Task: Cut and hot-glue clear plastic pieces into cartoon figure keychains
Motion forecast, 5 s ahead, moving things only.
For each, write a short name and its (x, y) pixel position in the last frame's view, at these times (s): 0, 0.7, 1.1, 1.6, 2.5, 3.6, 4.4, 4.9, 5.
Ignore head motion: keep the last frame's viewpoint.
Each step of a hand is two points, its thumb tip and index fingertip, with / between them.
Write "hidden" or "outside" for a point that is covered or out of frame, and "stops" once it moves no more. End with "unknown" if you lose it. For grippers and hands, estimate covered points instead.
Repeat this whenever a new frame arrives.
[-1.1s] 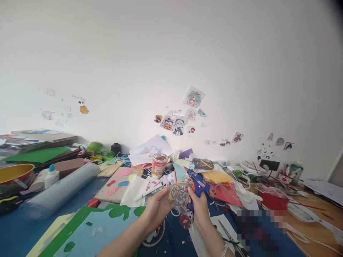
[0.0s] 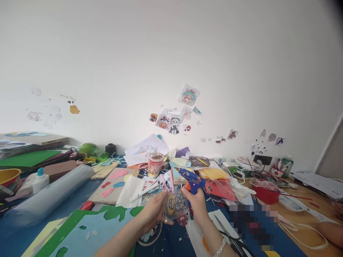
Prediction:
cartoon figure cutout: (175, 203) (176, 214) (175, 202) (171, 199) (172, 202) stops
folded clear plastic sheet: (176, 204) (177, 214) (178, 202) (174, 199) (174, 201) stops
left hand: (171, 188)/(177, 193) (177, 201)/(185, 210) (175, 198)/(180, 191) (175, 197)/(170, 176) (169, 203)/(177, 190) (168, 206)/(177, 193) (166, 205)/(175, 191) stops
right hand: (183, 187)/(185, 186) (178, 192)/(180, 193) (187, 184)/(186, 187) (185, 186)/(184, 186) (183, 188)/(182, 191) (187, 184)/(192, 194) (186, 186)/(190, 196) (189, 189)/(196, 197) (189, 187)/(194, 196)

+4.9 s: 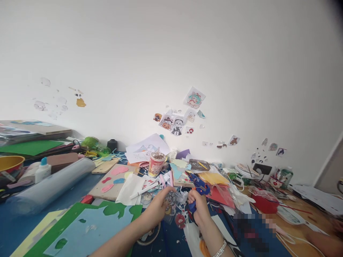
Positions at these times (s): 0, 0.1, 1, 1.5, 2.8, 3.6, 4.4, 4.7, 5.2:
blue hot glue gun: (199, 186) (199, 185) (195, 185) (199, 184) (193, 185) (203, 183) (205, 183) (207, 182) (210, 183)
cartoon figure cutout: (170, 204) (170, 204) (172, 200) (175, 200) (173, 201) (170, 194) (167, 191) (168, 189) (170, 191)
folded clear plastic sheet: (176, 201) (176, 201) (173, 201) (176, 200) (176, 200) (182, 193) (181, 191) (183, 189) (186, 191)
left hand: (165, 205)/(175, 193) (165, 205)/(175, 192) (169, 185)/(170, 182) (172, 189)/(177, 187) (176, 196)/(179, 194) (170, 189)/(171, 187) (165, 182)/(168, 181) (165, 183)/(169, 178) (170, 188)/(168, 182)
right hand: (189, 191)/(195, 200) (189, 189)/(194, 199) (184, 190)/(186, 188) (188, 187)/(189, 187) (182, 191)/(184, 189) (195, 185)/(196, 184) (197, 184)/(198, 182) stops

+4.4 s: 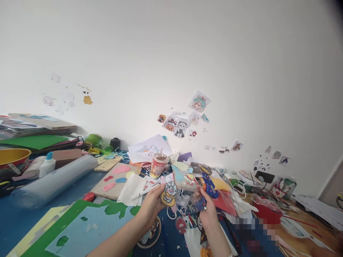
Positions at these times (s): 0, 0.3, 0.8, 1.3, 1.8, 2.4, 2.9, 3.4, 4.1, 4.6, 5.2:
blue hot glue gun: (208, 188) (209, 187) (213, 188) (210, 189) (199, 192) (203, 190) (201, 190) (200, 192) (201, 190) (216, 188) (210, 188)
cartoon figure cutout: (169, 193) (171, 192) (173, 193) (174, 197) (179, 202) (176, 202) (178, 203) (178, 205) (175, 204) (174, 204) (172, 203)
folded clear plastic sheet: (184, 194) (185, 193) (188, 195) (187, 196) (182, 202) (178, 204) (179, 204) (178, 206) (176, 205) (186, 200) (185, 202)
left hand: (168, 184)/(171, 183) (168, 186)/(171, 181) (172, 191)/(171, 184) (175, 195)/(173, 187) (178, 196)/(179, 192) (173, 192)/(175, 189) (175, 192)/(178, 190) (175, 192)/(178, 193) (170, 190)/(173, 193) unknown
right hand: (200, 188)/(201, 187) (201, 189)/(201, 186) (201, 188)/(201, 186) (199, 189)/(199, 186) (188, 193)/(187, 190) (193, 191)/(193, 188) (190, 192)/(192, 190) (189, 193)/(191, 191) (188, 193)/(190, 190) (205, 187)/(204, 187) (200, 189)/(202, 187)

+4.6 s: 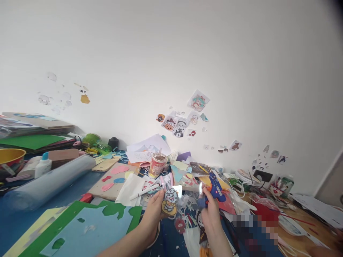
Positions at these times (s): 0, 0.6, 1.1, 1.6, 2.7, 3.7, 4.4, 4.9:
blue hot glue gun: (215, 188) (210, 187) (208, 187) (211, 187) (197, 189) stops
cartoon figure cutout: (173, 204) (171, 203) (168, 200) (165, 198) (175, 203) stops
folded clear plastic sheet: (185, 200) (184, 202) (182, 201) (182, 199) (177, 205) stops
right hand: (204, 187)/(203, 186) (199, 189)/(201, 187) (197, 189)/(199, 187) (199, 189)/(203, 188) (188, 193)/(189, 191) stops

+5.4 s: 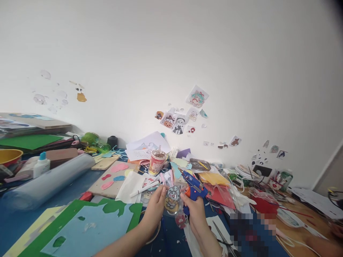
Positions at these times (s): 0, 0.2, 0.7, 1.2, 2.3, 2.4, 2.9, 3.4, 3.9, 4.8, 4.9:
cartoon figure cutout: (173, 200) (174, 200) (172, 196) (167, 190) (170, 189) (170, 188) (169, 189) (169, 190) (175, 200) (163, 187) (162, 185)
folded clear plastic sheet: (174, 200) (174, 200) (174, 196) (170, 191) (172, 189) (172, 189) (171, 189) (172, 191) (176, 203) (166, 188) (164, 186)
left hand: (169, 186)/(170, 193) (177, 193)/(174, 190) (175, 191)/(170, 190) (169, 185)/(164, 186) (173, 186)/(171, 184) (173, 186)/(171, 184) (172, 184)/(170, 185) (172, 186)/(170, 189) (178, 194)/(178, 194) (170, 184)/(168, 189) (169, 182)/(166, 187)
right hand: (181, 192)/(183, 189) (182, 191)/(184, 189) (183, 192)/(184, 189) (179, 195)/(180, 192) (180, 193)/(181, 191) (181, 192)/(182, 190) (181, 194)/(183, 190) (182, 193)/(183, 189) (186, 190)/(188, 188) (188, 187)/(187, 187) (191, 186)/(189, 187)

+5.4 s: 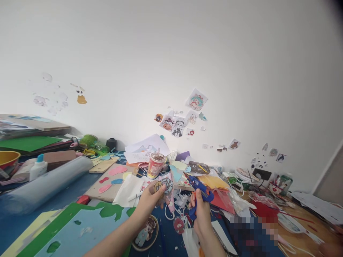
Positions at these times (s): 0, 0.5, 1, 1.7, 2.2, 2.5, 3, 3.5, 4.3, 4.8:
blue hot glue gun: (200, 189) (196, 189) (195, 190) (193, 191) (193, 190) (197, 189) (195, 188) (190, 189) (187, 191) (181, 201)
cartoon figure cutout: (161, 187) (165, 191) (163, 192) (163, 190) (168, 193) (174, 200) (170, 195) (170, 191) (155, 192) (156, 195)
folded clear plastic sheet: (163, 188) (168, 193) (167, 194) (166, 191) (171, 195) (175, 200) (172, 196) (171, 192) (156, 192) (157, 196)
left hand: (169, 183)/(165, 188) (173, 189)/(168, 194) (172, 190)/(167, 194) (170, 186)/(166, 191) (174, 191)/(172, 192) (173, 192)/(172, 196) (169, 188)/(165, 197) (169, 187)/(167, 193) (148, 186)/(149, 189) (148, 190)/(148, 189)
right hand: (197, 188)/(195, 202) (194, 189)/(188, 195) (192, 191)/(186, 197) (199, 187)/(187, 187) (183, 194)/(184, 190) (184, 195)/(186, 191) (186, 191)/(185, 189) (179, 195)/(181, 192) (184, 194)/(184, 193) (185, 207)/(182, 203)

